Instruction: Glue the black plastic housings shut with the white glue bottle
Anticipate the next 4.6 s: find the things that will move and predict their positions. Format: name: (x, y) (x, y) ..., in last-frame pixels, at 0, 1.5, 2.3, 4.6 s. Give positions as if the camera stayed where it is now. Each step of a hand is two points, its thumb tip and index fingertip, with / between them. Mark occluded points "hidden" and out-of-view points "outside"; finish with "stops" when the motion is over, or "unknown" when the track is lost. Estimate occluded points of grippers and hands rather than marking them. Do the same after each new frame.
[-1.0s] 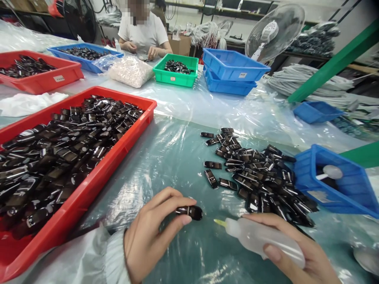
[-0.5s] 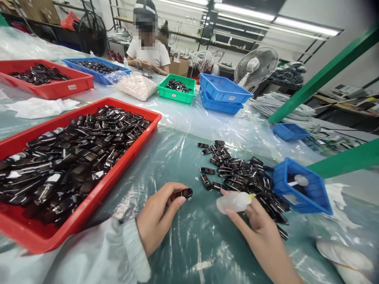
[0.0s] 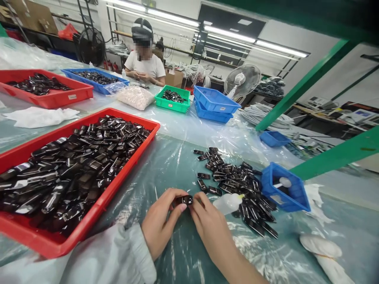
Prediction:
white glue bottle with yellow nozzle: (228, 204) (228, 204) (234, 209) (255, 240)
black plastic housing: (184, 200) (211, 244) hidden hidden
black plastic housing: (202, 185) (202, 185) hidden (204, 233)
left hand: (183, 202)/(189, 198) (195, 245)/(210, 229) (206, 189)/(204, 190) (218, 251)/(215, 224)
right hand: (193, 207)/(183, 207) (226, 262)/(214, 242) (231, 212)/(224, 198) (255, 232)/(241, 229)

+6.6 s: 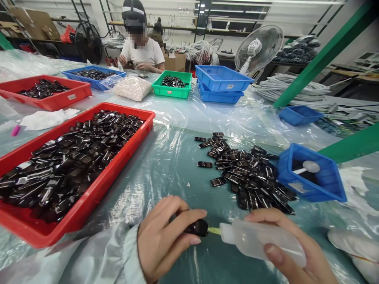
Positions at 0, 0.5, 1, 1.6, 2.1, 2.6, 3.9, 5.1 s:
white glue bottle with yellow nozzle: hidden hidden hidden (224, 194) (224, 193) (224, 193) (224, 193) (244, 202)
black plastic housing: (197, 228) (196, 227) (194, 221) (161, 176) (169, 186) (183, 215) hidden hidden
black plastic housing: (205, 164) (205, 164) (205, 164) (205, 164) (205, 164) (205, 164) (205, 164) (194, 216)
left hand: (197, 234)/(206, 213) (194, 232)/(205, 212) (192, 224)/(202, 207) (161, 176)/(169, 170) (168, 188)/(177, 179) (182, 221)/(195, 202) unknown

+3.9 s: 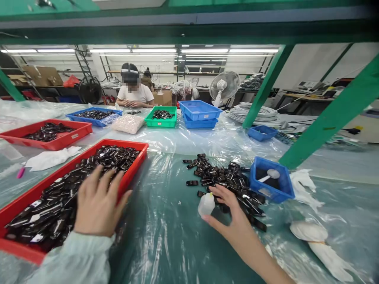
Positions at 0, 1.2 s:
white glue bottle with yellow nozzle: (207, 204) (220, 208)
black plastic housing: (192, 183) (184, 226)
right hand: (208, 208)/(214, 186) (214, 209)/(211, 201)

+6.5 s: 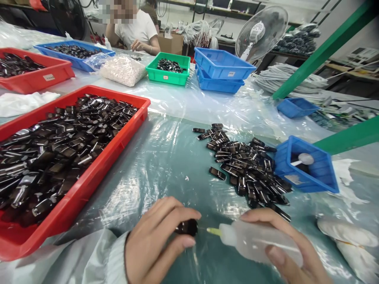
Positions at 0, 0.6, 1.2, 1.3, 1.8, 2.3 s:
white glue bottle with yellow nozzle: (259, 241) (225, 193) stops
black plastic housing: (187, 228) (179, 206) (191, 225) (192, 229) (198, 246) hidden
left hand: (189, 231)/(201, 216) (180, 208)/(188, 208) (193, 232)/(201, 221) (196, 239)/(203, 226) (203, 251)/(206, 231) unknown
right hand: (263, 236)/(243, 221) (233, 206)/(241, 200) (205, 227)/(207, 234) (203, 230)/(205, 239) (203, 247)/(206, 239) (223, 200)/(234, 175)

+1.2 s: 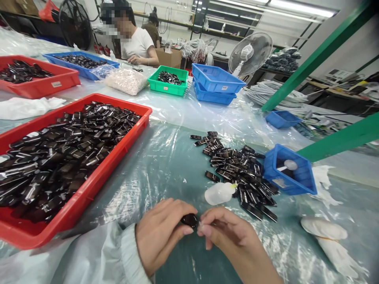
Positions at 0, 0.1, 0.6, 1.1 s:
black plastic housing: (189, 221) (190, 224) (196, 238) hidden
left hand: (192, 226)/(198, 218) (194, 232)/(200, 222) (200, 242)/(202, 226) unknown
right hand: (202, 223)/(203, 230) (200, 224)/(202, 233) (201, 237)/(203, 233) (217, 200)/(227, 178)

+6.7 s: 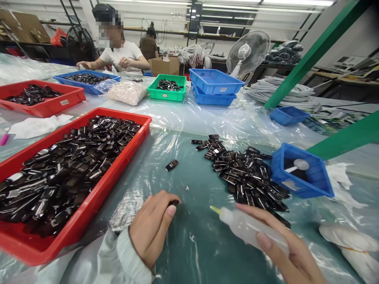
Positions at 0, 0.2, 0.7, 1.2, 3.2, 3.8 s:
white glue bottle with yellow nozzle: (252, 229) (233, 210) (226, 207) (226, 207) (226, 207) (235, 211)
black plastic housing: (173, 204) (178, 210) (180, 213) (191, 231) hidden hidden
left hand: (172, 204)/(182, 205) (177, 209)/(185, 218) (183, 217)/(192, 205) (191, 234)/(200, 222) (140, 162)/(136, 147) (221, 171)/(221, 165)
right hand: (250, 226)/(235, 209) (230, 215)/(225, 196) (205, 245)/(187, 235) (206, 230)/(201, 238) (225, 212)/(234, 183) (227, 218)/(224, 199)

